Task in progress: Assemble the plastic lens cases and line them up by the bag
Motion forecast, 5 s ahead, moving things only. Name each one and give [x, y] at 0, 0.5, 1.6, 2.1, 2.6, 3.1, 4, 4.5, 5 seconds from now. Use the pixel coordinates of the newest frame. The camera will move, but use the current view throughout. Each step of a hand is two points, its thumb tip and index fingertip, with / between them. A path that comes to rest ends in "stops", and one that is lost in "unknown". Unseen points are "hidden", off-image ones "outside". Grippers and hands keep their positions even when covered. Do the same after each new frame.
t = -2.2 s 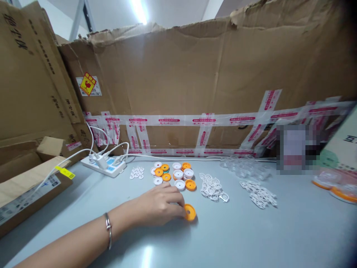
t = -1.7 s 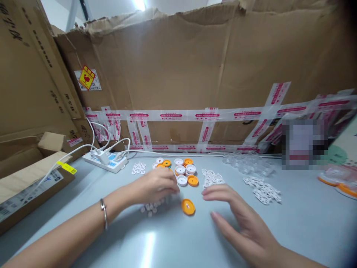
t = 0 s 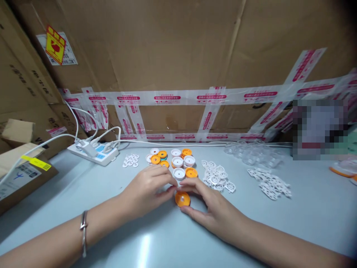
orange plastic disc: [182, 199] [186, 197] [188, 196] [189, 195] [188, 195] [188, 196] stops
small white gear: [178, 185] hidden [187, 195] [188, 193] [188, 193] [188, 194] stops
left hand: [176, 185]/[178, 190] [183, 195]/[184, 198] [185, 204]/[189, 199] [185, 202]/[189, 198] [185, 202]/[189, 199] [184, 202]/[189, 200] [158, 189]/[161, 196] [151, 194]/[160, 200] [176, 197]/[182, 201]
right hand: [185, 206]/[180, 189] [187, 203]/[184, 186] [190, 200]/[187, 193] [191, 200]/[187, 196] [191, 200]/[185, 196] [192, 199]/[186, 203] [191, 199]/[187, 203] [191, 203]/[185, 200] [190, 202]/[183, 199]

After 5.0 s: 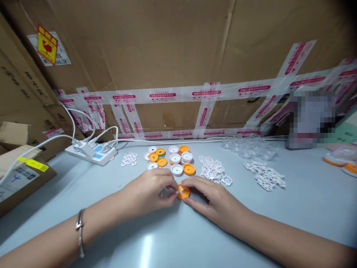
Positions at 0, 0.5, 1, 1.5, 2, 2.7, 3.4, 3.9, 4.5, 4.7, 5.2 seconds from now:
orange plastic disc: [184, 192] [185, 192] [184, 191] [183, 191] [182, 191] [182, 192] [184, 188] [185, 194] [184, 193] [186, 194] [191, 204]
small white gear: [184, 191] [184, 191] [184, 190] [184, 190] [183, 191] [182, 192] [183, 193] [185, 194] [184, 193] [186, 195] [191, 203]
small white round piece: hidden hidden hidden hidden hidden [145, 193] [190, 193] [188, 190] [187, 192] [188, 194] [195, 202]
left hand: [173, 192]/[179, 195] [179, 193]/[181, 195] [178, 197]/[186, 197] [177, 198]/[180, 203] [170, 179]/[175, 186] [145, 195]/[153, 199] [187, 198]/[189, 198] [181, 198]/[187, 197] [182, 199]/[187, 196] [182, 199]/[187, 197] [188, 205]/[191, 207]
right hand: [186, 196]/[180, 193] [186, 196]/[179, 192] [186, 198]/[180, 191] [186, 196]/[181, 193] [186, 197]/[181, 192] [187, 196]/[183, 186] [194, 196]/[184, 193] [191, 191]/[179, 190] [192, 196]/[184, 196] [191, 195]/[186, 197] [199, 205]/[194, 205]

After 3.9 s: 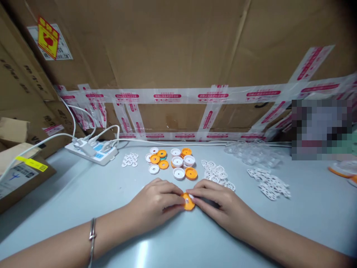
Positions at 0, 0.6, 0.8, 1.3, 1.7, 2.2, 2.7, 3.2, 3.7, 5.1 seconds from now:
orange plastic disc: [188, 202] [187, 201] [189, 202] [194, 213] [194, 211] [193, 211] [194, 212] [194, 212] [194, 208] [193, 196]
white round cap: [179, 173] [179, 173] [179, 173] [179, 173] [179, 173] [179, 173] [179, 173] [179, 173] [179, 173] [184, 188]
small white gear: [187, 201] [187, 200] [189, 202] [194, 212] [193, 210] [193, 211] [194, 211] [193, 211] [194, 207] [192, 195]
small white round piece: hidden hidden hidden hidden hidden hidden hidden [190, 212] [190, 208] [189, 196]
small white round piece: [191, 197] [190, 198] [191, 201] [198, 210] [197, 208] [196, 210] [197, 210] [197, 211] [198, 207] [196, 194]
left hand: [184, 205]/[189, 204] [184, 206]/[190, 204] [184, 206]/[190, 205] [191, 213]/[193, 215] [188, 212]/[194, 213] [187, 212]/[193, 213] [188, 212]/[192, 216] [191, 216]/[192, 210] [190, 214]/[191, 207] [184, 195]/[194, 183]
right hand: [194, 198]/[182, 197] [195, 203]/[186, 203] [194, 203]/[189, 204] [201, 213]/[196, 212] [202, 208]/[195, 214] [202, 211]/[200, 223] [200, 217]/[198, 219] [198, 223]/[188, 196] [197, 223]/[189, 202] [191, 205]/[183, 186]

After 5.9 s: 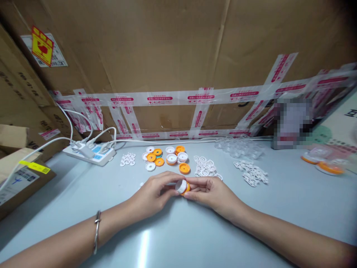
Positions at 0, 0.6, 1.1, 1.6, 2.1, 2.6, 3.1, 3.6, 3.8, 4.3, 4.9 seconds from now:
white round cap: [181, 186] [182, 189] [182, 190] [178, 193] [181, 196] [182, 197] stops
flat white plastic plate: hidden hidden hidden hidden [236, 165] [237, 168] [189, 181] [182, 185] stops
white oval plastic frame: [218, 177] [218, 177] [218, 177] [218, 177] [218, 177] [218, 177] [218, 177] [218, 177] [216, 177] [212, 168] [193, 177]
left hand: [177, 192]/[188, 181] [178, 192]/[190, 183] [179, 194]/[189, 184] [178, 200]/[189, 187] [180, 203]/[191, 191] [180, 205]/[192, 190] [182, 197]/[186, 182] [177, 188]/[179, 184] unknown
right hand: [183, 195]/[176, 184] [182, 198]/[187, 186] [181, 201]/[185, 187] [181, 203]/[182, 184] [239, 166]/[236, 162] [238, 171]/[238, 168] [190, 179]/[195, 177] [206, 159]/[212, 162] [215, 178]/[220, 172] [215, 170]/[216, 171] [193, 176]/[189, 171]

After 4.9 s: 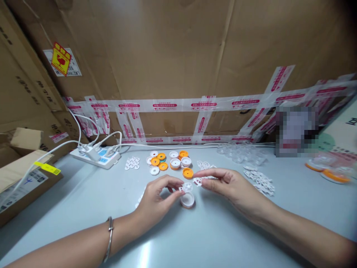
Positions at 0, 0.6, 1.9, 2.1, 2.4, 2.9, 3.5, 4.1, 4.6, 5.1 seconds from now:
flat white plastic plate: [187, 188] [186, 190] [187, 196] [188, 195] [188, 196] [189, 197] [193, 203] [190, 197] [190, 196] [189, 193]
white oval plastic frame: [197, 182] [193, 185] [192, 192] [191, 190] [191, 192] [191, 194] [196, 201] [192, 195] [193, 195] [191, 192]
left hand: [182, 191]/[183, 187] [185, 194]/[187, 190] [184, 197]/[188, 192] [183, 197]/[187, 196] [184, 196]/[186, 198] [185, 200]/[189, 201] [182, 204]/[195, 211] [182, 197]/[189, 202] [186, 202]/[188, 200] [184, 199]/[188, 197]
right hand: [199, 180]/[194, 176] [195, 186]/[191, 182] [188, 196]/[188, 191] [189, 194]/[187, 188] [192, 198]/[186, 190] [190, 199]/[188, 191] [191, 216]/[195, 200] [190, 203]/[191, 194] [190, 188]/[190, 195] [190, 194]/[189, 200]

